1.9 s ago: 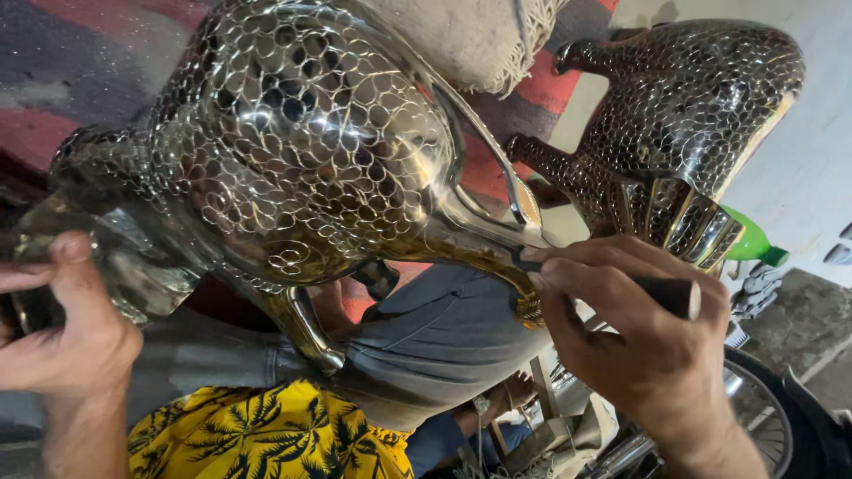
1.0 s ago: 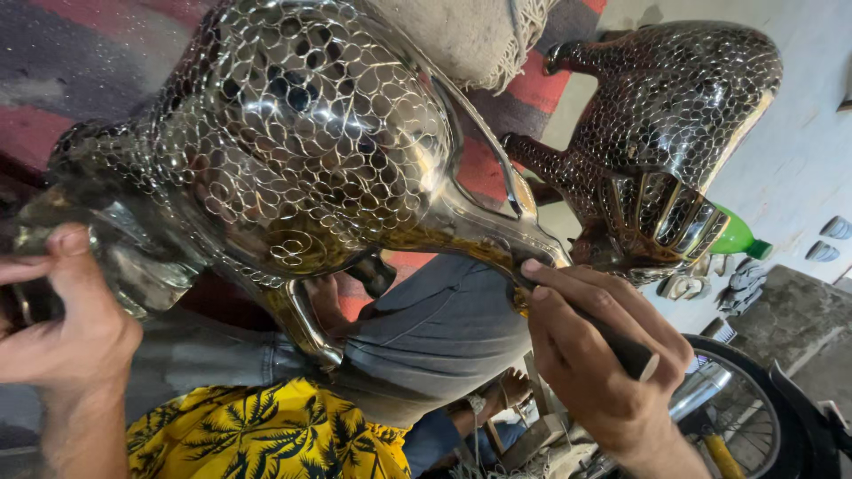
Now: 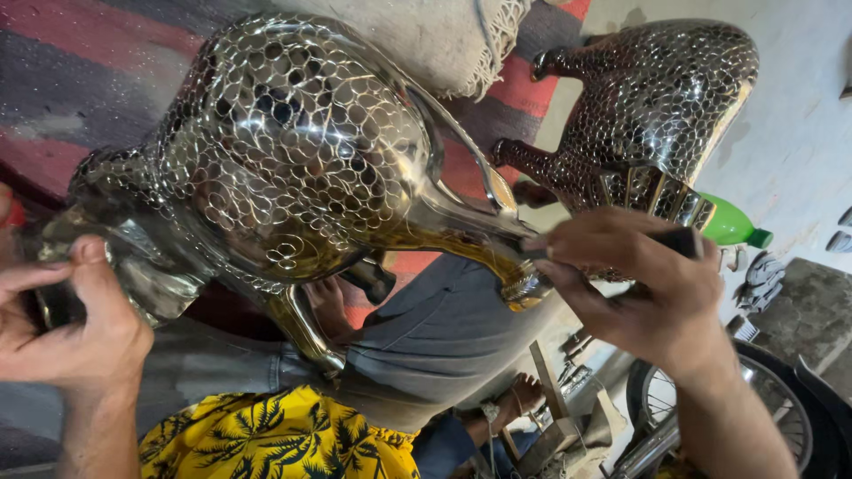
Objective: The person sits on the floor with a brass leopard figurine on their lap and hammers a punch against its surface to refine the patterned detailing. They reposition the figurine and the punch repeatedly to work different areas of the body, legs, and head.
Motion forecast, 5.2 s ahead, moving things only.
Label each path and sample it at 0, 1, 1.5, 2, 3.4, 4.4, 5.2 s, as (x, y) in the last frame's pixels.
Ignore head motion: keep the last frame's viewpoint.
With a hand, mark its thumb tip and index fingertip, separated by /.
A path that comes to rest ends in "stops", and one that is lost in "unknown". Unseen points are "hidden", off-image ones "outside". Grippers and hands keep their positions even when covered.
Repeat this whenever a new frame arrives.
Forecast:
patterned brass elephant figurine: (286, 170) (276, 169) (276, 174) (282, 174) (367, 149) (361, 118) (344, 137)
dark metal punch: (652, 245) (566, 217) (561, 218) (601, 177) (676, 458) (588, 351) (555, 449)
left hand: (86, 242)/(76, 261) (78, 236)/(52, 256) (78, 241)/(44, 258) (91, 234)/(56, 252) outside (158, 98)/(177, 99) (97, 160)/(103, 176)
right hand: (544, 262)/(562, 255) (553, 252)/(522, 242) (583, 256)/(520, 246) (536, 243)/(537, 222) (600, 402)/(668, 432) (535, 353)/(574, 331) (545, 450)/(572, 426)

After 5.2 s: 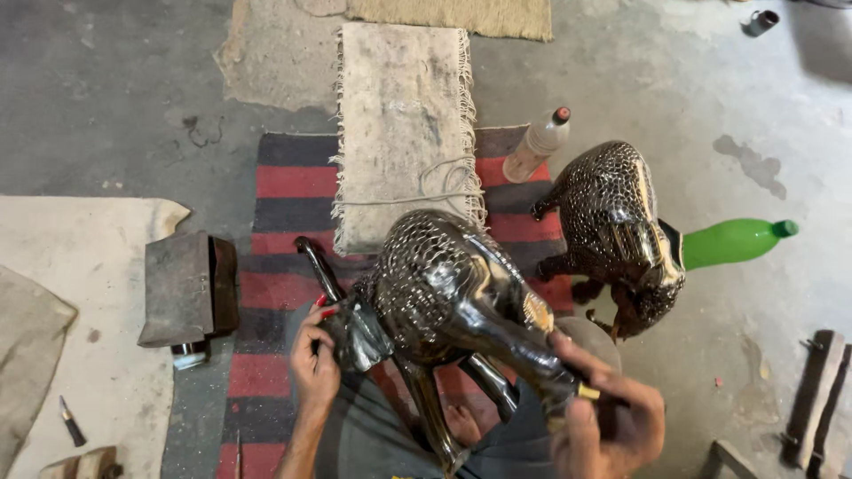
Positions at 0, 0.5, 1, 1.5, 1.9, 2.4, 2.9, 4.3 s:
patterned brass elephant figurine: (433, 293) (411, 316) (417, 324) (418, 306) (400, 311) (416, 351) stops
dark metal punch: (596, 395) (539, 352) (491, 344) (499, 327) (510, 297) (279, 319) (317, 421) (507, 300)
left hand: (325, 331)/(329, 334) (312, 358)/(300, 319) (330, 344)/(329, 318) (343, 341)/(322, 313) (403, 384)/(379, 359) (304, 332)/(304, 310) (328, 409)/(315, 409) (481, 325)/(519, 276)
right hand: (585, 395)/(603, 376) (494, 375)/(530, 335) (444, 342)/(482, 328) (458, 317)/(495, 307) (479, 328)/(434, 274) (627, 305)/(640, 279) (573, 378)/(571, 381) (667, 450)/(681, 398)

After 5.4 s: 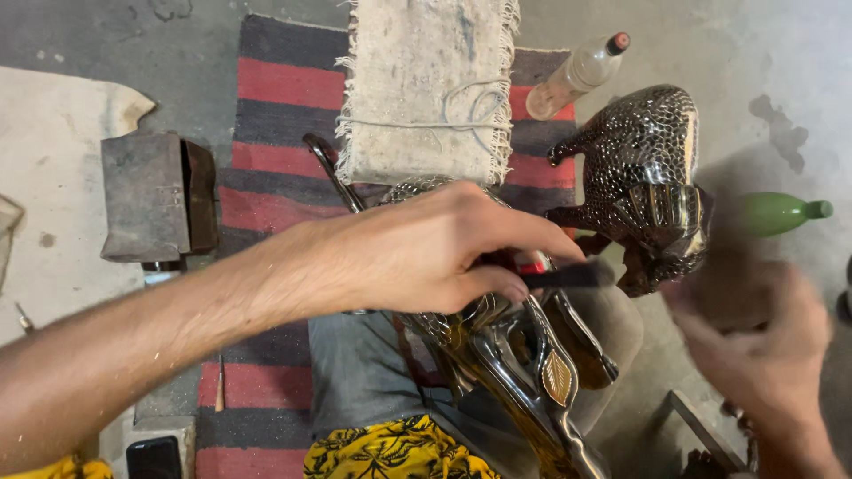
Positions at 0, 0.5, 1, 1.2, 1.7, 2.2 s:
dark metal punch: (566, 277) (517, 239) (561, 257) (572, 265) (581, 290) (583, 353)
dark wooden mallet stick: (739, 246) (679, 118) (800, 277) (803, 294) (797, 307) (775, 425)
left hand: (520, 297)/(581, 251) (504, 274)/(521, 216) (530, 288)/(580, 220) (530, 297)/(581, 234) (545, 313)/(606, 265) (525, 323)/(616, 346)
right hand: (674, 292)/(699, 291) (698, 248)/(694, 195) (711, 301)/(742, 268) (706, 300)/(740, 282) (675, 311)/(706, 297) (653, 349)/(655, 357)

